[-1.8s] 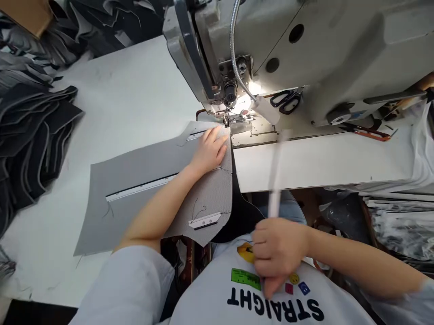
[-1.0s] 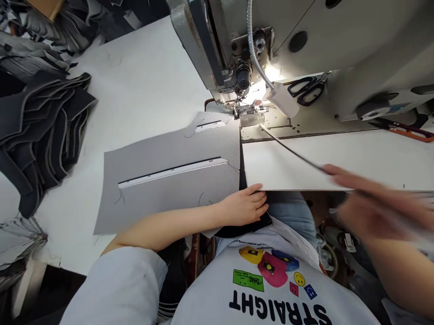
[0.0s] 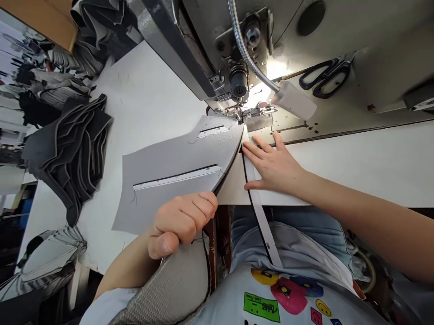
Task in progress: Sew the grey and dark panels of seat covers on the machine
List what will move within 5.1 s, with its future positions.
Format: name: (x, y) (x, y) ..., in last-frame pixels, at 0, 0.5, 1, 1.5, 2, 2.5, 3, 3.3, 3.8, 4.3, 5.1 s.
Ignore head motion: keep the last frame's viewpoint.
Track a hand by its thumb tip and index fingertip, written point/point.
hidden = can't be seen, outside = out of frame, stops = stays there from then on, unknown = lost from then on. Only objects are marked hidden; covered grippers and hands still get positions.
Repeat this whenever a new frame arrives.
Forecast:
large grey-backed dark seat cover panel: (180, 179) (190, 176) (187, 177) (187, 178) (183, 180) (188, 179) (186, 168) (186, 161) (185, 158) (187, 155) (181, 150)
long white plastic strip with black edge: (256, 199) (252, 201) (250, 203) (254, 221) hidden hidden hidden hidden hidden hidden hidden
left hand: (177, 253)/(181, 238) (222, 258)/(207, 246) (239, 255)/(215, 248) (255, 222)/(239, 231) (239, 169)/(239, 136) (232, 161)/(240, 138) (235, 155)/(239, 131) (239, 155)/(239, 127) (234, 161)/(239, 137) (232, 157)/(240, 140) (230, 152)/(241, 138)
right hand: (241, 184)/(238, 148) (237, 182)/(237, 150) (239, 179)/(238, 151) (244, 177)/(240, 152) (247, 185)/(246, 187) (249, 199)/(239, 190) (248, 199)/(238, 191) (254, 205)/(236, 196) (259, 212)/(236, 198) (257, 206)/(237, 199) (261, 189)/(237, 185)

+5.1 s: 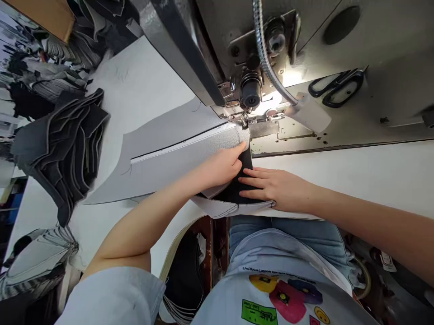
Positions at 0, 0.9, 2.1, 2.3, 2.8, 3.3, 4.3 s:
large grey-backed dark seat cover panel: (182, 155) (162, 143) (176, 135) (176, 134) (175, 133) (182, 130) (175, 132)
left hand: (233, 159)/(244, 143) (230, 131)/(225, 121) (240, 139)/(238, 141) (224, 128)/(224, 133) (225, 160)/(241, 138) (217, 144)/(241, 138) (225, 144)/(238, 133)
right hand: (264, 198)/(240, 194) (250, 205)/(240, 192) (247, 174)/(237, 168) (247, 175)/(236, 169) (248, 178)/(238, 174) (238, 179)/(226, 173) (239, 179)/(230, 162)

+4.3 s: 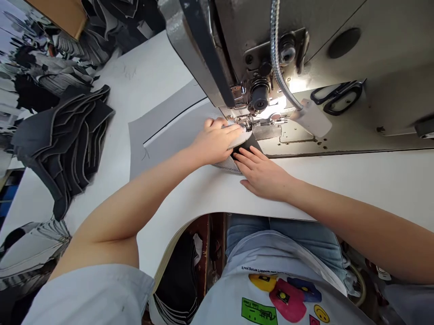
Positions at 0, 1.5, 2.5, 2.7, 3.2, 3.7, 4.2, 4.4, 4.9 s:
left hand: (229, 145)/(242, 135) (235, 143)/(242, 132) (233, 145)/(245, 141) (235, 146)/(244, 139) (220, 149)/(236, 142) (225, 147)/(237, 146) (232, 147)/(242, 144) (230, 147)/(238, 146) (236, 151)/(239, 154)
right hand: (241, 180)/(233, 163) (224, 192)/(222, 165) (223, 194)/(223, 165) (221, 188)/(224, 163) (229, 185)/(229, 161) (229, 185)/(229, 162) (227, 182)/(230, 157) (231, 180)/(231, 159) (223, 197)/(227, 164)

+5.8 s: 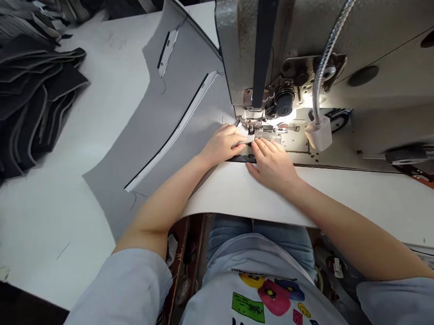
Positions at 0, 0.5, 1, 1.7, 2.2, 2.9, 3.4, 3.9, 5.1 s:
large grey-backed dark seat cover panel: (173, 134) (170, 130) (167, 131) (164, 134) (149, 148) (119, 211) (123, 195) (110, 211) (154, 215)
small curved light grey panel: hidden hidden hidden hidden hidden hidden outside outside (219, 137)
left hand: (242, 142)/(244, 143) (244, 136)/(241, 145) (242, 132)/(242, 142) (241, 130)/(246, 129) (146, 132)/(159, 132) (150, 160)/(139, 143) outside (41, 191)/(62, 197) (226, 191)/(228, 162)
right hand: (247, 162)/(251, 143) (256, 151)/(254, 140) (259, 150)/(255, 142) (261, 149)/(256, 142) (262, 153)/(257, 147) (201, 178)/(184, 166) (198, 170)/(170, 165) (188, 170)/(160, 160) (229, 182)/(216, 164)

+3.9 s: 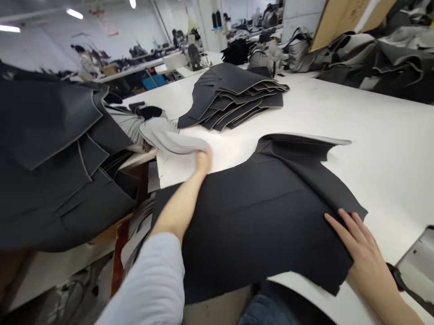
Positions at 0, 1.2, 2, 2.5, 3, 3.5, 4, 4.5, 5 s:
large grey-backed dark seat cover panel: (261, 215) (346, 301) (330, 289) (330, 289) (334, 253) (346, 266) (337, 254) (329, 248) (322, 244)
small curved light grey panel: (175, 140) outside (404, 293) (411, 304) (410, 302) outside outside outside outside
left hand: (228, 155)/(223, 162) outside (397, 293)/(378, 253) (428, 305)/outside outside/(427, 277) outside outside outside outside
right hand: (335, 243)/(328, 216) outside/(395, 286) outside outside/(411, 307) outside outside outside outside outside

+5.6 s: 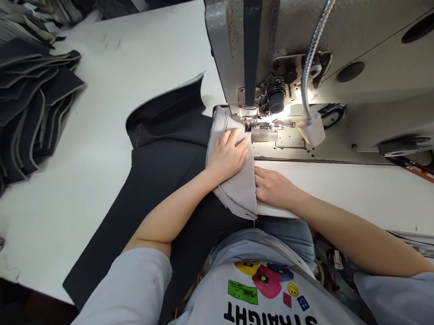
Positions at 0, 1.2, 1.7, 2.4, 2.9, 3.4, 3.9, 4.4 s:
large grey-backed dark seat cover panel: (161, 185) (162, 181) (162, 181) (162, 181) (162, 181) (162, 181) (164, 176) (166, 168)
small curved light grey panel: (235, 169) hidden (225, 160) (233, 165) (230, 164) (230, 166) (230, 164) (226, 145)
short white plastic strip with black edge: hidden hidden hidden (261, 177) (249, 163) (243, 165) (249, 164) (246, 153)
right hand: (251, 181)/(249, 186) outside outside/(432, 255) (265, 208)/(258, 212) (251, 171)/(245, 172) (253, 186)/(236, 174) (245, 188)/(231, 175) (242, 185)/(236, 179)

